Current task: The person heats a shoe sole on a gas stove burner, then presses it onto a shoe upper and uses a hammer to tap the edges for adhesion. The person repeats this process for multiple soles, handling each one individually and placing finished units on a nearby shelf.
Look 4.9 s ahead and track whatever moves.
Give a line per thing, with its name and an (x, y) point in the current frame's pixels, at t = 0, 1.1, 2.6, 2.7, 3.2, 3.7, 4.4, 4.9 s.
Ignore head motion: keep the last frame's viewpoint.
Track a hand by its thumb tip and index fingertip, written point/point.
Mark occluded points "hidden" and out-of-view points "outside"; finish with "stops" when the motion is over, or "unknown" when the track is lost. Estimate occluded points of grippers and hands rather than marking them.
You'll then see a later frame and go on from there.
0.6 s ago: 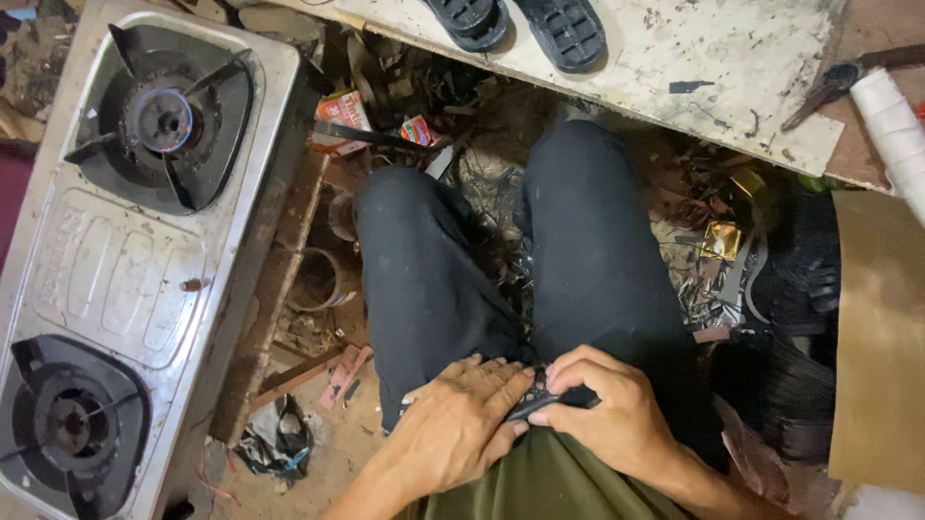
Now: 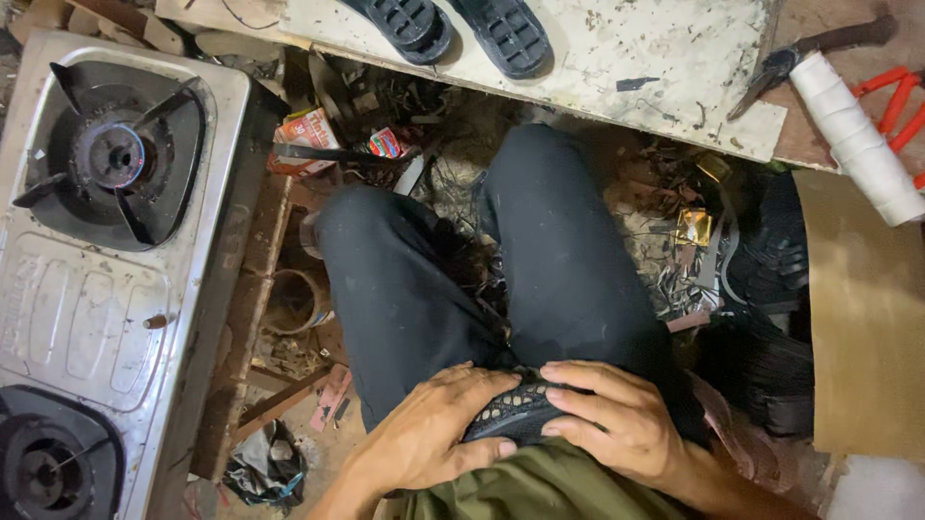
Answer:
black woven shoe on a wooden last: (509, 412) (514, 435) (493, 357) (480, 390) (514, 359) (524, 356) (510, 317) (501, 308)
hammer with white-wrapped handle: (834, 110) (834, 110) (834, 110) (834, 110) (856, 102) (648, 371) (615, 300) (594, 271)
left hand: (509, 454)/(513, 381) (516, 474)/(528, 397) (410, 342)/(412, 241) (398, 331)/(419, 255) (419, 286)/(462, 242) (488, 237)/(502, 239) (548, 301)/(497, 233) (529, 275)/(501, 218)
right hand: (553, 429)/(557, 395) (545, 453)/(546, 415) (550, 377)/(524, 328) (572, 340)/(545, 310) (806, 106)/(841, 38) (598, 343)/(587, 315) (578, 295)/(568, 288) (568, 256)/(547, 248)

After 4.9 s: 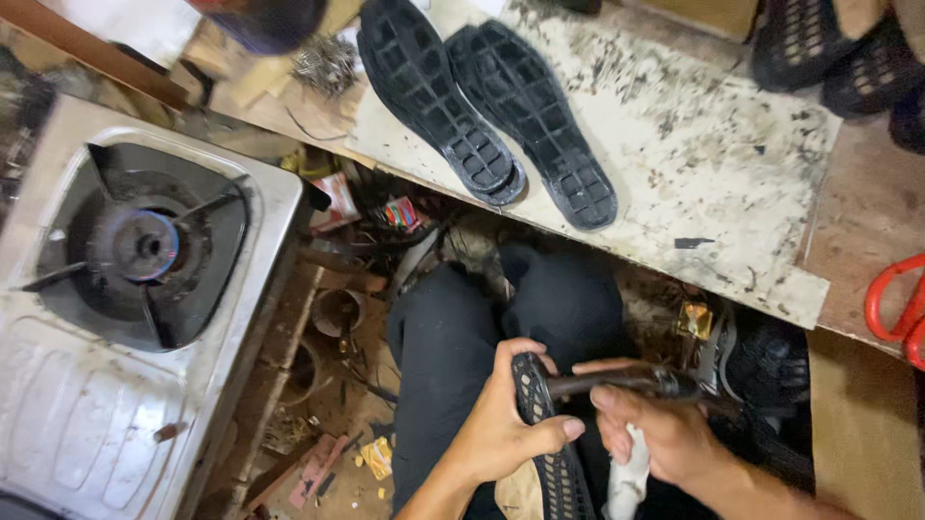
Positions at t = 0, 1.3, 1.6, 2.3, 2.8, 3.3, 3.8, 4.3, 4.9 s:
black woven shoe on a wooden last: (545, 455) outside (560, 475) (524, 429) (523, 441) (526, 436) (537, 466) (535, 452) (537, 444)
hammer with white-wrapped handle: (639, 425) outside outside outside (652, 490) (634, 433) (666, 482) (663, 461) (670, 424)
left hand: (577, 428)/(541, 350) outside (537, 475)/(598, 470) (496, 430)/(568, 435) (490, 446)/(572, 450) (499, 444)/(574, 452) (518, 388)/(511, 353) (538, 390)/(525, 363) (546, 404)/(534, 372)
right hand: (606, 394)/(580, 376) outside/(673, 505) outside outside/(616, 505) (606, 463)/(605, 472) (589, 400)/(607, 442) (626, 433)/(614, 448) (601, 435)/(592, 413) (607, 418)/(593, 395)

